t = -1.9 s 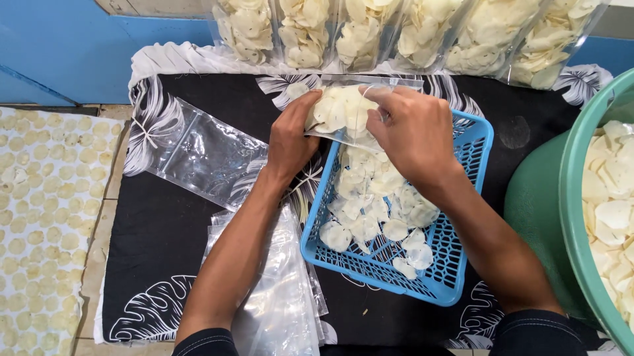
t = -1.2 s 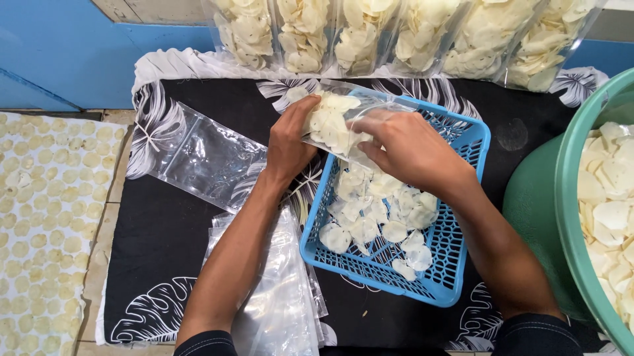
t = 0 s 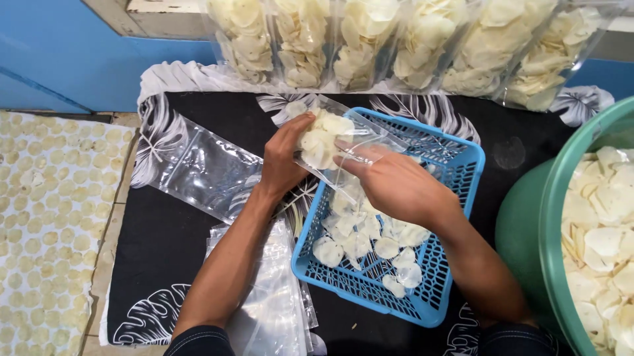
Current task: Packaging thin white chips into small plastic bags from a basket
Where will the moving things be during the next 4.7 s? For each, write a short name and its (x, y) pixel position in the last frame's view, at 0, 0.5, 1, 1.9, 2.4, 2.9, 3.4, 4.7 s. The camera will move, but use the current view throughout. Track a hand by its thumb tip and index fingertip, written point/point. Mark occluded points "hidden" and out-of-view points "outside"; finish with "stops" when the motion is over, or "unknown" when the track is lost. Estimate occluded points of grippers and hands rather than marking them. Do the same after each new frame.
clear plastic bag of chips: (337, 141) (343, 142) (343, 137) (328, 152) (316, 122) (321, 142) (318, 134) (324, 140)
left hand: (325, 145)/(315, 118) (329, 143)/(318, 114) (332, 143)/(321, 111) (316, 180)/(330, 106) (319, 146)/(293, 88) (334, 147)/(299, 103) (329, 136)/(289, 100) (337, 144)/(297, 109)
right hand: (366, 172)/(343, 165) (374, 171)/(346, 149) (377, 151)/(369, 156) (358, 182)/(358, 183) (396, 155)/(395, 141) (382, 171)/(372, 162) (383, 132)/(380, 123) (392, 168)/(394, 141)

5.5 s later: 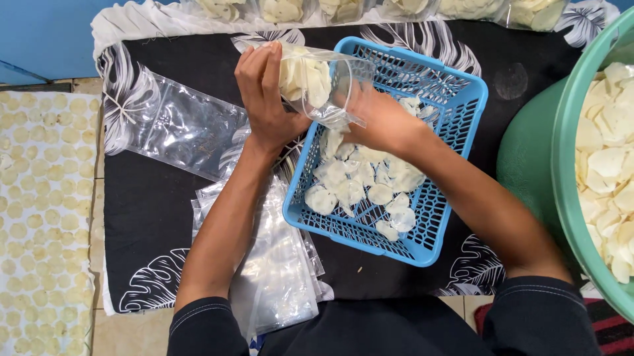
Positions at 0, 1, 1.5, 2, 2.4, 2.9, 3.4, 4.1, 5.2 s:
clear plastic bag of chips: (319, 83) (318, 83) (319, 84) (320, 83) (317, 80) (317, 81) (316, 83) (321, 83) (308, 70)
small stack of white chips: hidden hidden hidden hidden (404, 120) (405, 73) (402, 92) hidden hidden
left hand: (321, 85)/(280, 48) (328, 86)/(285, 47) (330, 86)/(284, 47) (329, 85)/(286, 47) (328, 86)/(283, 45) (328, 88)/(281, 44) (326, 90)/(286, 51) (333, 94)/(289, 50) (315, 86)/(266, 51)
right hand: (348, 139)/(335, 96) (373, 111)/(373, 107) (384, 106)/(379, 89) (404, 138)/(405, 114) (402, 133)/(400, 116) (400, 74)/(399, 59) (366, 85)/(372, 64) (355, 114)/(353, 49) (387, 132)/(366, 127)

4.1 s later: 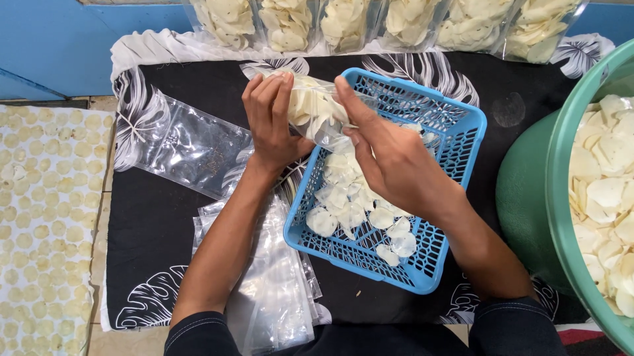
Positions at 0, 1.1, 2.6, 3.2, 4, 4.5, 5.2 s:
clear plastic bag of chips: (321, 109) (310, 96) (314, 106) stops
left hand: (334, 118)/(293, 78) (318, 110)/(271, 79) (331, 113)/(280, 82) (328, 113)/(273, 78) (328, 117)/(276, 76) (330, 115)/(278, 77) (330, 112)/(279, 78)
right hand: (353, 138)/(349, 80) (387, 154)/(367, 148) (361, 122)/(357, 106) (344, 195)/(342, 134) (373, 129)/(372, 120) (374, 118)/(370, 120) (370, 127)/(365, 122)

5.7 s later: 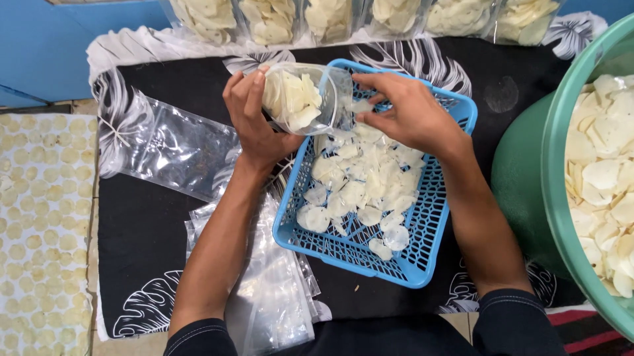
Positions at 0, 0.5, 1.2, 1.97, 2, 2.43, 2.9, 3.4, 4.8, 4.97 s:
clear plastic bag of chips: (303, 98) (304, 99) (306, 97) (303, 99) (303, 99) (300, 98) (298, 101) (286, 95) (297, 96) (301, 98)
thin white chip: hidden hidden hidden hidden hidden (367, 118) (344, 101) hidden hidden hidden
left hand: (318, 111)/(264, 77) (321, 112)/(267, 78) (315, 107)/(266, 79) (313, 107)/(266, 78) (313, 107)/(266, 79) (318, 110)/(264, 81) (316, 112)/(262, 82) (304, 103)/(245, 74) (304, 113)/(257, 82) (306, 114)/(259, 83)
right hand: (363, 118)/(355, 76) (370, 123)/(370, 121) (323, 158)/(322, 137) (326, 156)/(330, 151) (328, 154)/(331, 152) (388, 130)/(390, 123) (326, 100)/(328, 84) (312, 93)/(298, 56) (320, 229)/(295, 225) (344, 206)/(324, 198)

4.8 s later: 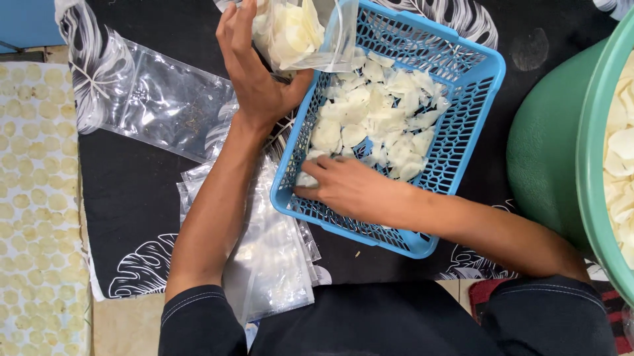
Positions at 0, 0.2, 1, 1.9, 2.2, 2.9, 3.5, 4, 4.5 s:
right hand: (323, 192)/(296, 186) (350, 167)/(328, 158) (367, 117)/(369, 101) (323, 24)/(322, 8) (302, 21)/outside (355, 114)/(340, 91) (349, 144)/(323, 123) (366, 140)/(366, 121) (315, 24)/(316, 14)

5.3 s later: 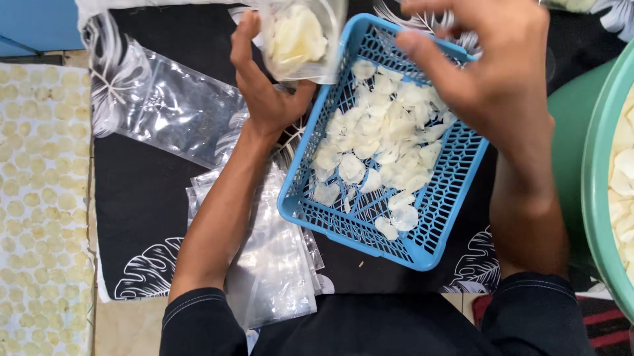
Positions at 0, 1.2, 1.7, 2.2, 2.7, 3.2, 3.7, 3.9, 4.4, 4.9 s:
clear plastic bag of chips: (300, 38) (300, 44) (308, 48) (305, 48) (300, 42) (309, 43) (301, 45) (305, 50) (313, 48) (311, 50)
small stack of white chips: hidden hidden (396, 88) (334, 0) outside outside hidden hidden hidden hidden
left hand: (316, 65)/(251, 23) (314, 67)/(257, 23) (319, 68)/(261, 26) stops
right hand: (401, 35)/(408, 4) (371, 94)/(360, 93) (378, 85)/(384, 82) (319, 23)/(346, 36) (329, 21)/(316, 13) outside (322, 21)/(332, 15) (347, 46)/(316, 28) (383, 139)/(384, 78) (376, 111)/(375, 97)

